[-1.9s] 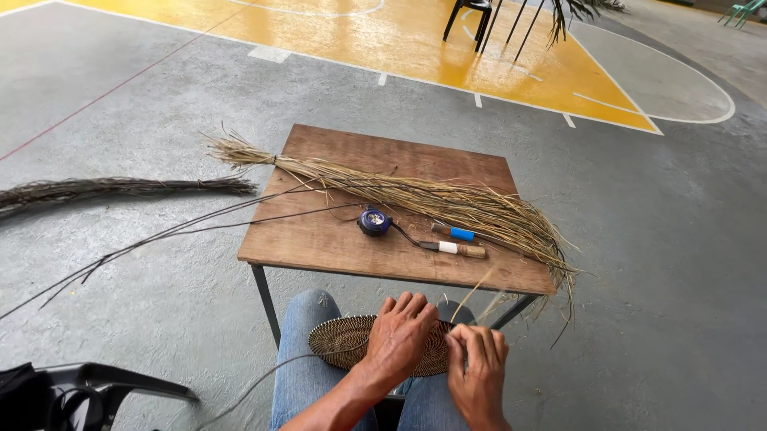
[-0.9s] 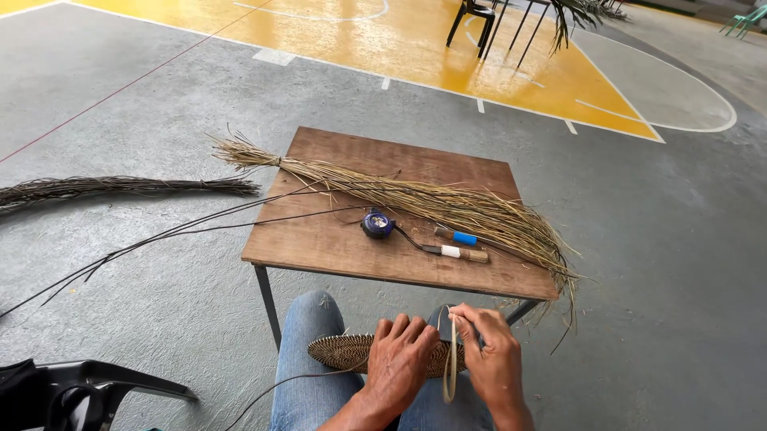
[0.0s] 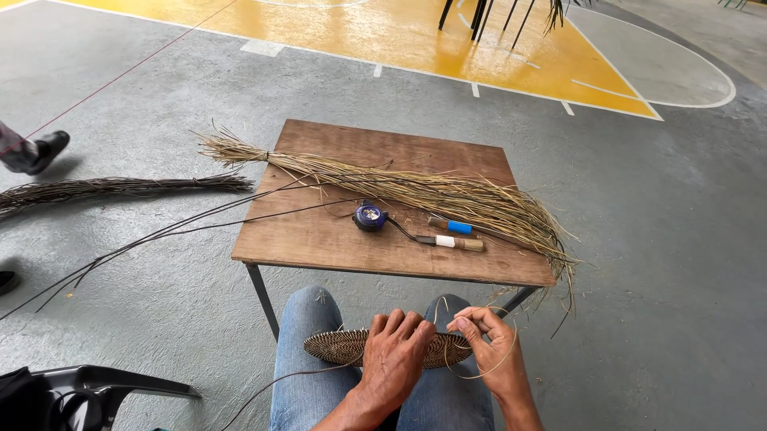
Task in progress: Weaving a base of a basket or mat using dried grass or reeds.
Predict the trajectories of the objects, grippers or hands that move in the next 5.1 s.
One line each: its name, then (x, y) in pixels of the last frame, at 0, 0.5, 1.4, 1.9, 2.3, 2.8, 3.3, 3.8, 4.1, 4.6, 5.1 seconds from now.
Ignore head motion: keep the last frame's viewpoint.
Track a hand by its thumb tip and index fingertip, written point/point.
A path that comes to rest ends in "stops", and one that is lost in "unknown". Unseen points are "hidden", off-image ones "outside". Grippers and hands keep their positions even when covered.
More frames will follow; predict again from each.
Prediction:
light grass weaving strand: (491, 359) (470, 308) (470, 297) (475, 277) (479, 273) (443, 349) (464, 376) (453, 388) (455, 382) (434, 390) (439, 388)
long dark core reed: (273, 382) (264, 378) (263, 382) (251, 383) (252, 379) (246, 376) (273, 386) (275, 388) (273, 390) (286, 409) (248, 381)
left hand: (431, 340)/(429, 332) (437, 329)/(433, 321) (439, 330)/(432, 329) (425, 313)/(428, 312) (426, 318)/(424, 315) (424, 319)/(421, 316) (425, 346)/(425, 329) (426, 346)/(424, 335) (427, 348)/(424, 337) (420, 369)/(416, 356) (416, 364)/(411, 359)
right hand: (460, 320)/(456, 320) (475, 327)/(472, 313) (457, 326)/(453, 317) (477, 326)/(480, 308) (436, 328)/(442, 319) (551, 370)/(558, 346) (453, 323)/(451, 315) (448, 330)/(444, 330) (450, 331)/(440, 334) (459, 372)/(460, 349) (447, 379)/(443, 368)

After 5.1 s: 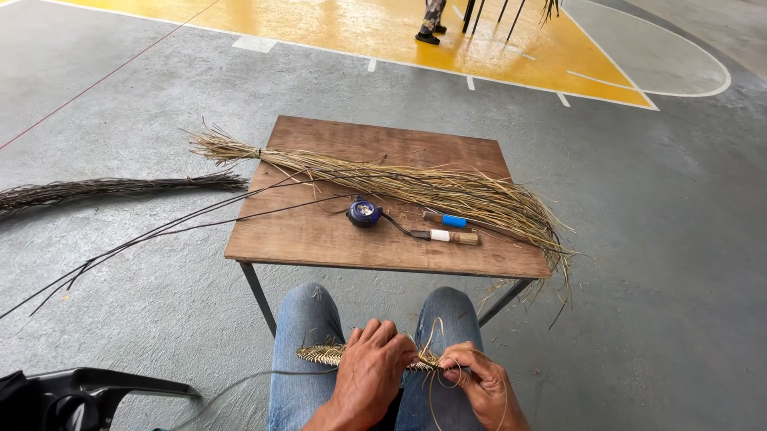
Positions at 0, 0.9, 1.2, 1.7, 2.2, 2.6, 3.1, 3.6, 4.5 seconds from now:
oval woven basket base: (379, 358) (386, 342) (385, 340) (384, 337) (386, 337) (384, 339) (384, 339) (386, 335) (383, 327)
light grass weaving strand: (437, 383) (482, 311) (482, 304) (469, 279) (471, 281) (464, 285) (465, 245) (440, 249) (571, 379)
left hand: (414, 360)/(409, 355) (430, 325)/(424, 320) (426, 325)/(427, 319) (418, 326)/(447, 306) (423, 327)/(447, 310) (425, 322)/(427, 321) (424, 325)/(438, 313) (427, 318)/(442, 307) (423, 311)/(440, 300)
right hand: (445, 374)/(441, 363) (445, 342)/(447, 328) (453, 319)/(455, 317) (446, 305)/(444, 306) (459, 328)/(462, 322) (452, 321)/(452, 317) (440, 273)/(441, 278) (441, 324)/(448, 315) (574, 344)/(563, 335)

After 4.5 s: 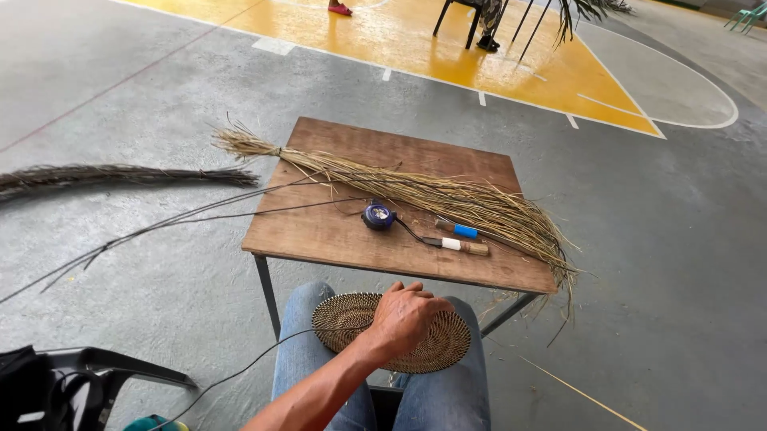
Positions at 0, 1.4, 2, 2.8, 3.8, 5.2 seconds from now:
oval woven basket base: (391, 333) (391, 346) stops
light grass weaving strand: (581, 393) (452, 362) (492, 297) (448, 259) hidden (455, 359)
long dark core reed: (246, 368) (256, 381) (257, 379) (249, 383) (255, 388) (259, 386)
left hand: (431, 320)/(449, 310) (430, 336)/(428, 325) (435, 330)/(428, 329) (439, 324)/(446, 315) (440, 326)/(442, 306) (432, 329)/(430, 324)
right hand: (585, 358)/(575, 349) (455, 320)/(445, 325) (451, 329)/(453, 323) (442, 331)/(448, 321) (735, 430)/(721, 413) (453, 317)/(444, 322)

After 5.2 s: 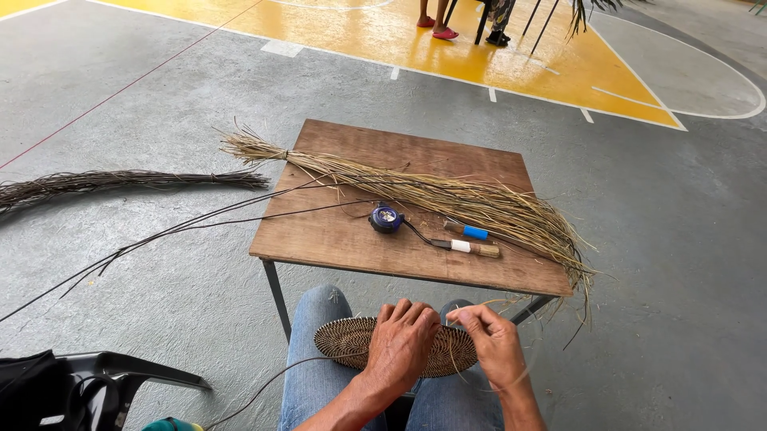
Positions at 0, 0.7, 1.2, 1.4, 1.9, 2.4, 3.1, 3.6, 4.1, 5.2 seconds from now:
light grass weaving strand: (461, 359) (495, 287) (462, 260) (463, 259) (457, 285) (454, 308) (484, 389) (484, 383) (479, 391) (505, 352)
long dark core reed: (264, 385) (269, 383) (258, 380) (262, 381) (265, 385) (263, 389) (283, 385) (280, 384) (277, 387) (153, 282)
left hand: (438, 329)/(435, 323) (439, 324)/(438, 320) (435, 320)/(447, 307) (439, 320)/(449, 307) (436, 320)/(452, 305) (437, 316)/(449, 299) (431, 330)/(429, 323) (434, 332)/(430, 324) (417, 344)/(424, 325) (374, 323)/(375, 317)
right hand: (459, 316)/(450, 321) (457, 309)/(461, 310) (460, 315)/(463, 303) (443, 327)/(450, 316) (473, 333)/(472, 328) (728, 376)/(724, 357) (454, 312)/(451, 307) (457, 315)/(447, 321) (451, 344)/(445, 332) (431, 331)/(423, 316)

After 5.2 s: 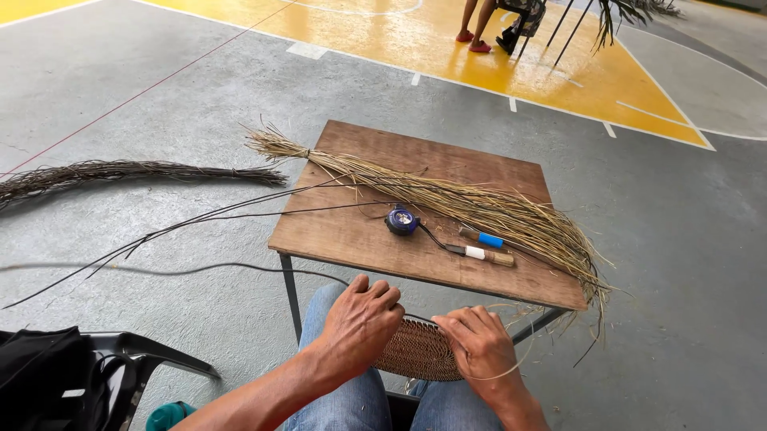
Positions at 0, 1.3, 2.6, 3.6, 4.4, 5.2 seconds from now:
oval woven basket base: (410, 347) (407, 352) (392, 357) (388, 351) (389, 353) (397, 360)
light grass weaving strand: (518, 359) (502, 344) (513, 349) (491, 350) (474, 354) (488, 356)
long dark core reed: (180, 271) (199, 159) (228, 155) (183, 165) (240, 231) (182, 276)
left hand: (387, 323)/(389, 317) (405, 318)/(395, 307) (391, 332)/(386, 323) (393, 333)/(386, 324) (397, 336)/(392, 328) (409, 345)/(393, 332)
right hand: (444, 335)/(436, 318) (426, 330)/(421, 315) (418, 351)/(411, 338) (412, 355)/(403, 340) (412, 361)/(404, 351) (419, 354)/(412, 346)

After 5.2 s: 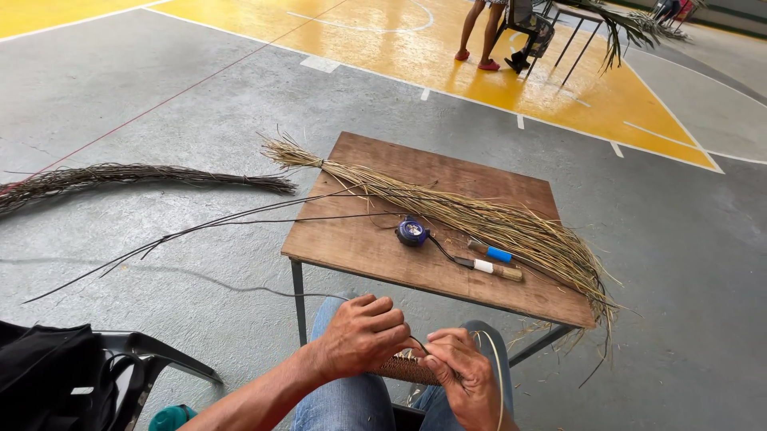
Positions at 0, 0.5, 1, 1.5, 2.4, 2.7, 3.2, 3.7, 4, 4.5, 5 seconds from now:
oval woven basket base: (404, 366) (415, 371) (423, 376) (413, 375) (415, 373) (415, 378) (413, 382) (415, 375) (416, 364) stops
light grass weaving strand: (495, 365) (470, 373) (465, 385) (476, 378) (473, 377) (482, 377) (483, 401) (470, 377) (488, 339) (488, 338) (487, 312)
long dark core reed: (198, 275) (187, 286) (202, 297) (207, 286) (205, 296) (202, 306) (204, 291) (203, 308) (210, 287) (212, 277) (212, 276)
left hand: (416, 351)/(401, 338) (401, 374)/(393, 360) (417, 402)/(418, 376) (415, 392)/(418, 388) (423, 390)/(424, 378) (429, 390)/(428, 377) (430, 384)/(420, 373) (425, 394)/(424, 377) (445, 363)/(444, 358) (452, 363)/(450, 354) (455, 349)/(445, 351)
right hand: (426, 361)/(419, 353) (497, 401)/(487, 387) (469, 396)/(473, 384) (462, 403)/(455, 390) (463, 398)/(469, 386) (457, 396)/(456, 382) (448, 410)/(443, 399) (469, 399)/(472, 391) (473, 375)/(471, 367) (466, 368)/(464, 363) (469, 354)/(473, 349)

